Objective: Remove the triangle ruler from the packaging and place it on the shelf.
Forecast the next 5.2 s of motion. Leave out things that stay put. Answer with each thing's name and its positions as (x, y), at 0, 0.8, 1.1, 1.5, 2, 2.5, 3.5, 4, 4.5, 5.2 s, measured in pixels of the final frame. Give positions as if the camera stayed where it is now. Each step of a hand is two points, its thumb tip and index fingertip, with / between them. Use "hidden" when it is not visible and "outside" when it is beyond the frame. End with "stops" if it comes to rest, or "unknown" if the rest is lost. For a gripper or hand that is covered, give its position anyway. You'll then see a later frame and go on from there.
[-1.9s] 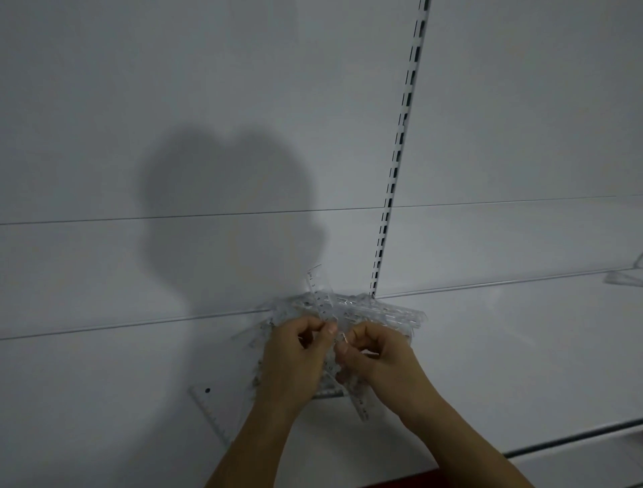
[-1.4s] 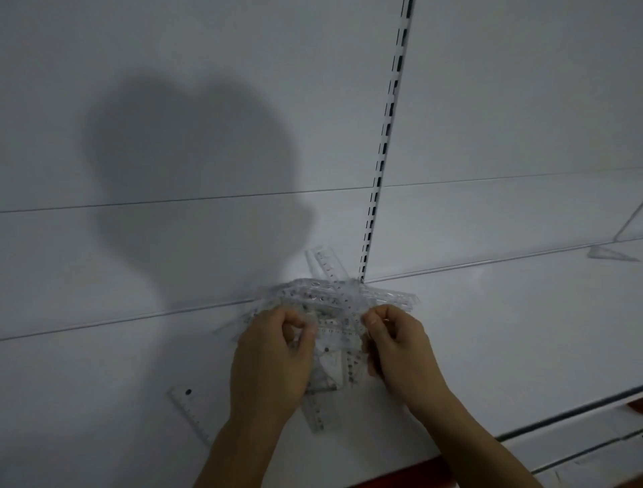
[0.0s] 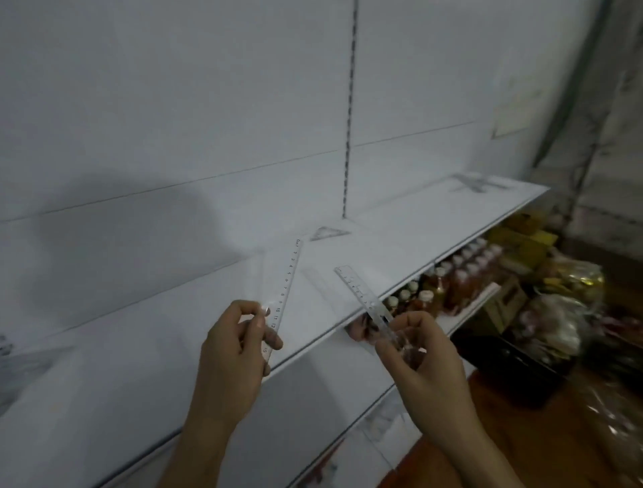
clear straight ruler: (280, 297) (525, 219) (534, 176) (488, 175) (482, 174) (486, 180) hidden hidden hidden hidden
clear stencil ruler: (372, 307) (607, 251) (606, 201) (519, 180) (499, 172) (494, 171) hidden hidden hidden hidden
left hand: (256, 317)/(270, 320) (528, 235)/(529, 221) (540, 184)/(535, 172) (490, 183)/(478, 169) (487, 176)/(479, 168) (472, 172)/(462, 167) (375, 283)/(324, 286) outside outside outside
right hand: (378, 338)/(388, 333) (598, 272)/(621, 251) (602, 221)/(618, 205) (524, 197)/(529, 185) (501, 178)/(505, 170) (501, 175)/(498, 168) (418, 259)/(380, 238) (267, 402)/(171, 377) outside outside

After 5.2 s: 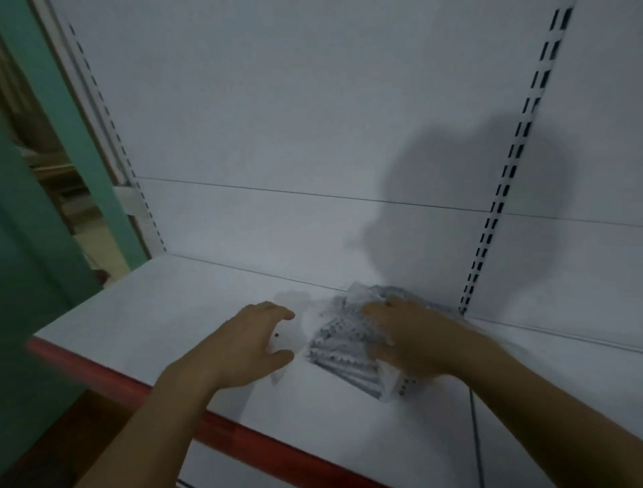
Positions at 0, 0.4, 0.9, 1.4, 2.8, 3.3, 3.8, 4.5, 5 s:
clear triangle ruler: (284, 344) (281, 336) (279, 308) (338, 312) outside outside outside stops
clear stencil ruler: hidden hidden (369, 305) (416, 283) hidden outside hidden hidden hidden
left hand: (296, 352)/(295, 309) (287, 371)/(281, 331) (279, 310)/(259, 322) (339, 315)/(329, 328) unknown
right hand: (364, 343)/(365, 308) (376, 339)/(384, 323) (381, 333)/(382, 314) (436, 302)/(434, 307) unknown

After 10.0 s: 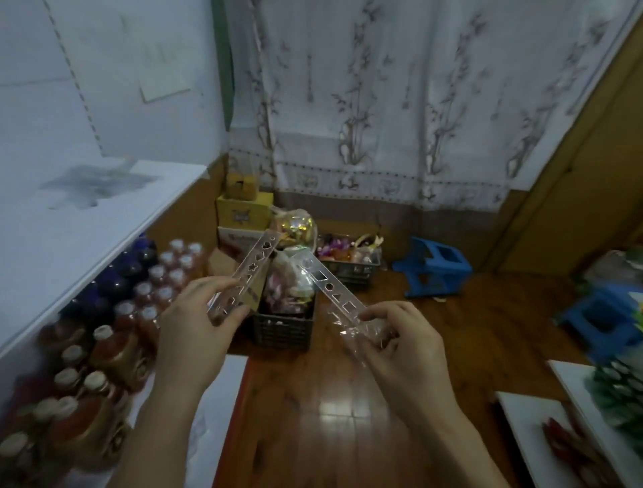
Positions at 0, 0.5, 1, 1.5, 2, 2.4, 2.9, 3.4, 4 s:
clear stencil ruler: (246, 274) (242, 203) (146, 168) (112, 164) (108, 171) hidden hidden hidden hidden
clear stencil ruler: (337, 295) (305, 206) (211, 159) (130, 161) (127, 164) hidden hidden hidden hidden
left hand: (247, 307)/(241, 279) (240, 223)/(238, 208) (154, 191)/(149, 171) (121, 178)/(99, 168) (115, 189)/(91, 185) (8, 281)/outside unknown
right hand: (355, 337)/(356, 320) (322, 235)/(323, 216) (226, 174)/(223, 163) (141, 175)/(131, 165) (148, 173)/(137, 165) (107, 209)/(81, 194) outside unknown

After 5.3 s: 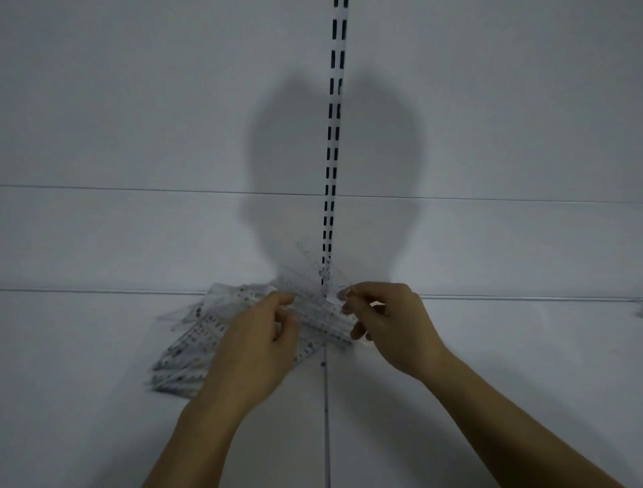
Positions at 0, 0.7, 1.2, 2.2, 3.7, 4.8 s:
clear straight ruler: (286, 307) (466, 361) outside outside hidden hidden
clear stencil ruler: (330, 277) (598, 343) outside outside hidden hidden
left hand: (295, 311)/(298, 290) (465, 333)/(460, 294) outside outside outside unknown
right hand: (356, 295)/(341, 303) (621, 389)/(587, 381) outside outside outside unknown

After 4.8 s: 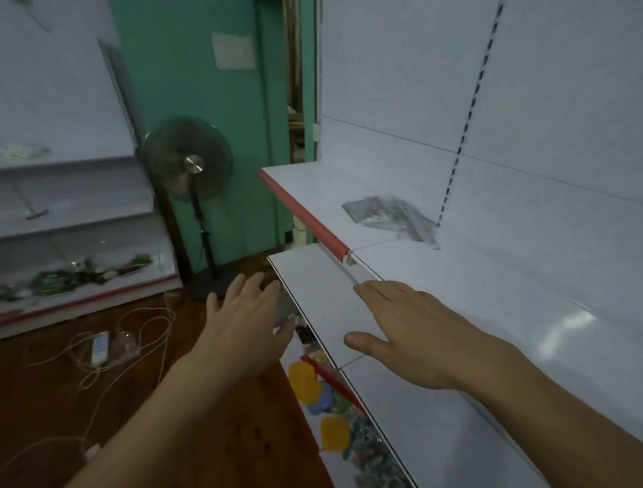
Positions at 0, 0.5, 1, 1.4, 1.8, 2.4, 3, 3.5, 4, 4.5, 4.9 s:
clear triangle ruler: hidden hidden hidden hidden (366, 192) (362, 183) (379, 185) (504, 289) outside outside outside
clear triangle ruler: hidden hidden hidden hidden (375, 202) (380, 199) (411, 216) (560, 379) outside outside outside
left hand: (297, 315)/(281, 275) (274, 239)/(268, 216) (344, 202)/(349, 191) (361, 205)/(370, 198) (364, 192)/(361, 194) (362, 177)/(363, 180) (380, 174)/(377, 183) (482, 278)/(502, 281) outside outside outside
right hand: (346, 329)/(353, 275) (312, 243)/(321, 232) (359, 216)/(367, 211) (354, 207)/(374, 207) (366, 207)/(375, 206) (390, 199)/(385, 196) (419, 229)/(418, 219) (570, 434)/(571, 410) outside outside outside

